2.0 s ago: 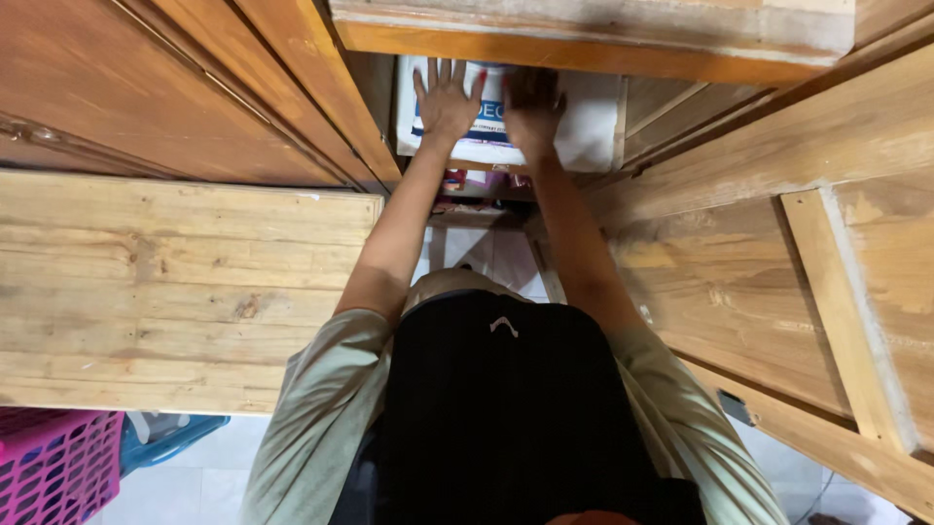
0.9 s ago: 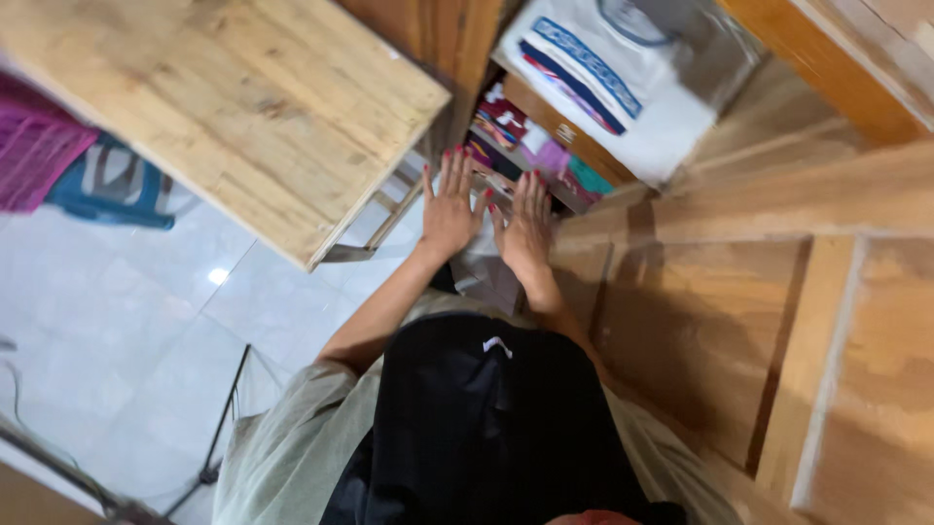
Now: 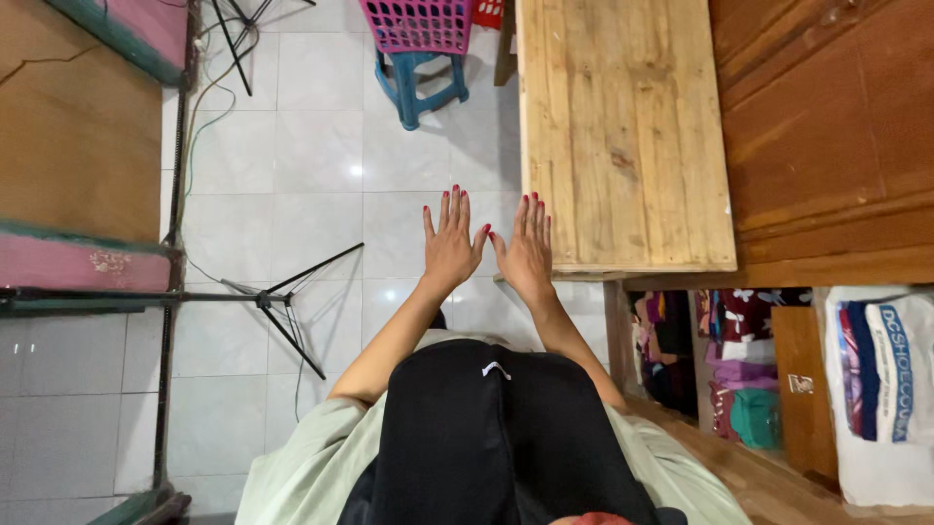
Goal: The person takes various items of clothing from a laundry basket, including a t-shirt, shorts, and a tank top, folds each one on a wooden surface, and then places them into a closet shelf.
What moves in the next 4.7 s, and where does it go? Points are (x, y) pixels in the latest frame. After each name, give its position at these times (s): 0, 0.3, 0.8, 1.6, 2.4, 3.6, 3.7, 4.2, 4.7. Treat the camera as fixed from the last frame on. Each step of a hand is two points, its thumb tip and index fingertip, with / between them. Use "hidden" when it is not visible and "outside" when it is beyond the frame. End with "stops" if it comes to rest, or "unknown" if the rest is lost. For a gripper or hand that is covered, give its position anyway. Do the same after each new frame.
left hand: (487, 229)/(462, 193) (441, 185)/(412, 154) (429, 91)/(401, 58) outside outside outside outside outside outside
right hand: (495, 233)/(530, 197) (458, 192)/(488, 150) (452, 102)/(480, 61) outside outside outside outside outside (927, 198)/outside

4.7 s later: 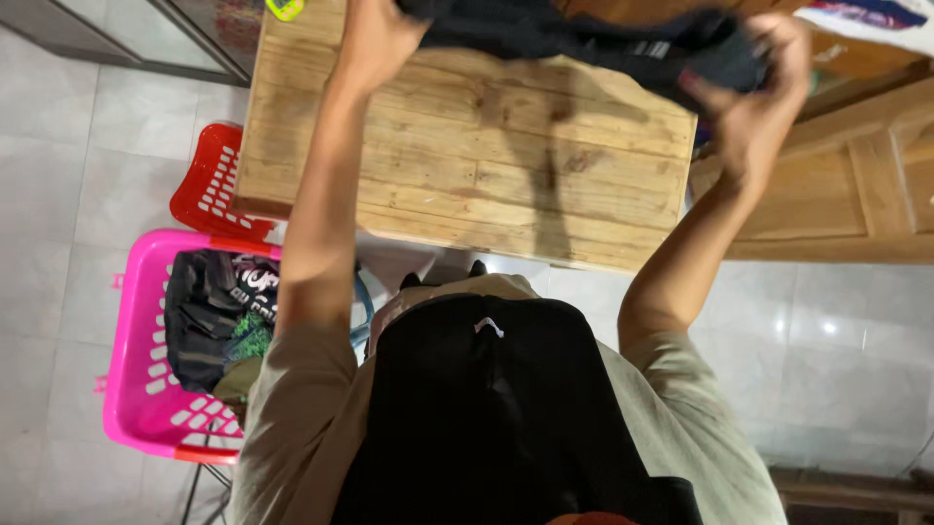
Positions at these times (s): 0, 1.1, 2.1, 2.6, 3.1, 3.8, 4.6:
black shorts: (584, 41) (488, 136) (402, 94) (401, 73) (403, 79) (415, 94) (582, 53)
left hand: (428, 12)/outside (486, 264)/(487, 222) (371, 176)/(342, 169) (366, 152)/(347, 142) (362, 155)/(349, 151) (393, 144)/(372, 131) unknown
right hand: (691, 82)/(747, 34) (548, 202)/(552, 208) (414, 4)/(405, 5) (458, 50)/(463, 34) (471, 37)/(489, 21) (445, 192)/(444, 166) (618, 77)/(633, 50)

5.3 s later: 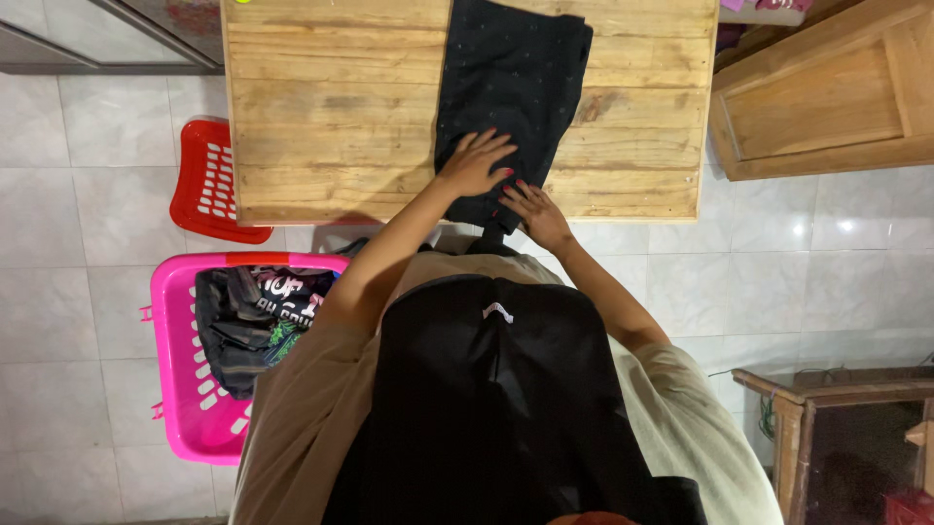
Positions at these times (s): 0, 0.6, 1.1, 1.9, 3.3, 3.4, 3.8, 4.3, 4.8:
black shorts: (511, 102) (500, 129) (495, 131) (484, 137) (473, 135) (470, 137) (455, 154) (481, 178) (586, 238)
left hand: (507, 172)/(511, 143) (447, 125)/(456, 138) (451, 133)/(445, 119) (473, 156)/(467, 121) (464, 147)/(456, 108) (454, 156)/(445, 119) (429, 158)/(399, 128) (461, 165)/(424, 136) (581, 213)/(553, 186)
right hand: (519, 225)/(500, 198) (545, 152)/(541, 155) (538, 132)/(544, 128) (503, 152)/(516, 123) (488, 144)/(505, 109) (490, 154)/(511, 121) (487, 173)/(510, 150) (512, 195)/(542, 195) (615, 250)/(634, 251)

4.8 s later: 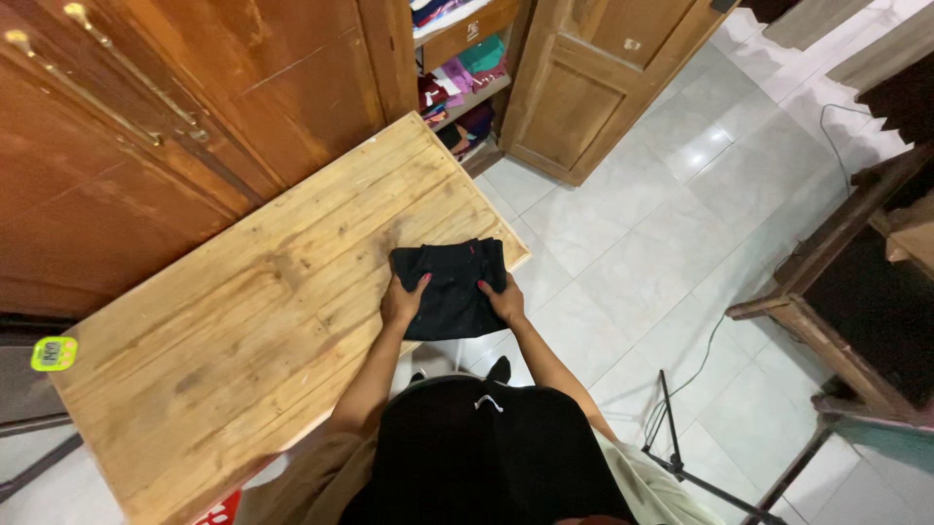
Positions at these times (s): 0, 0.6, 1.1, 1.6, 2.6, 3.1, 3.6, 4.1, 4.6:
black shorts: (451, 289) (543, 244) (540, 180) (586, 29) hidden hidden outside outside hidden
left hand: (428, 275)/(398, 271) (502, 222)/(492, 213) (491, 160)/(487, 150) (534, 11)/outside unknown
right hand: (477, 281)/(498, 268) (583, 242)/(596, 222) (584, 177)/(597, 157) (635, 24)/(641, 7) unknown

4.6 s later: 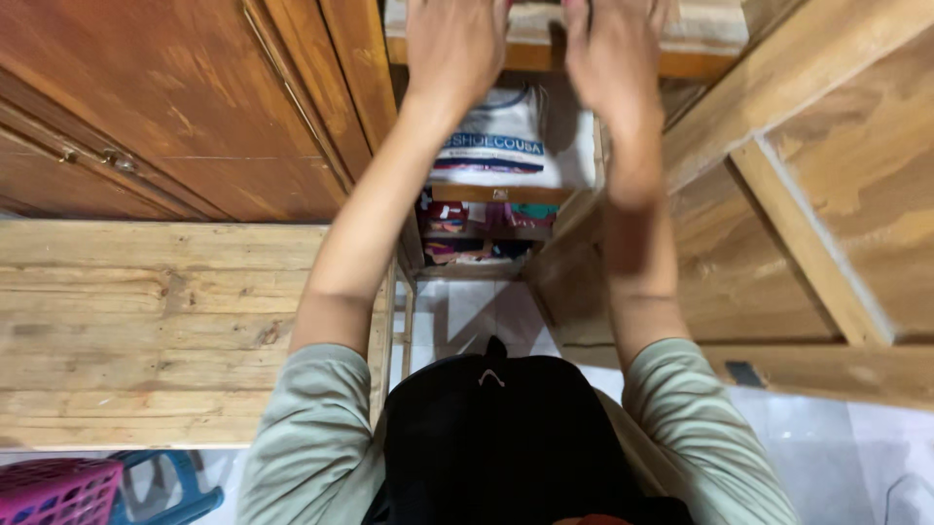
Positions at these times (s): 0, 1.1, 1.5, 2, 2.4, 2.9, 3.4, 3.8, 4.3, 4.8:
left hand: (504, 28)/outside (549, 430)/(514, 393) (508, 493)/(462, 470) outside outside outside outside outside outside outside
right hand: (578, 31)/outside (573, 438)/(596, 397) (524, 489)/(528, 440) outside outside outside outside outside outside outside

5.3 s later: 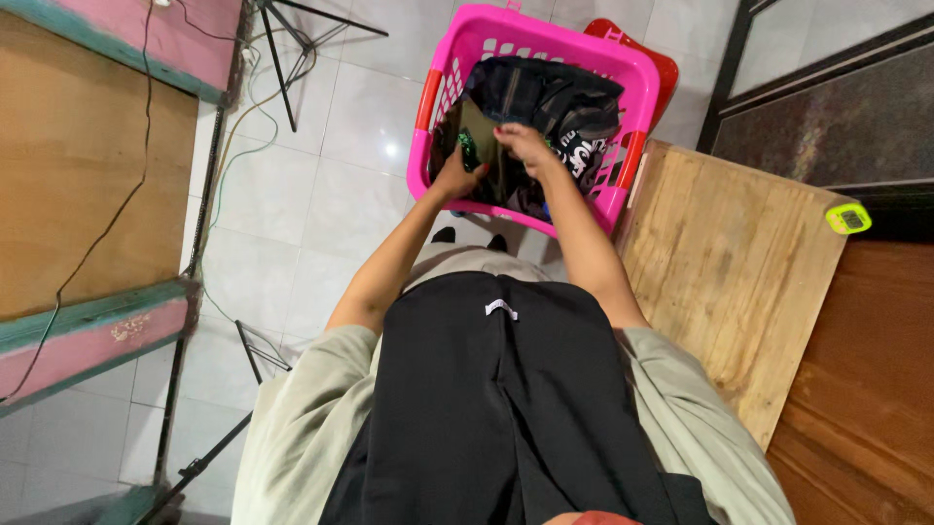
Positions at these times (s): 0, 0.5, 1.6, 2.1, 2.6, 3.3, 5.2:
olive green garment: (479, 143) (534, 178) outside outside outside outside outside
left hand: (493, 169)/(463, 138) (472, 153)/(458, 124) (735, 200)/(753, 182) outside outside outside unknown
right hand: (488, 129)/(489, 131) (611, 105)/(602, 98) outside outside outside outside outside

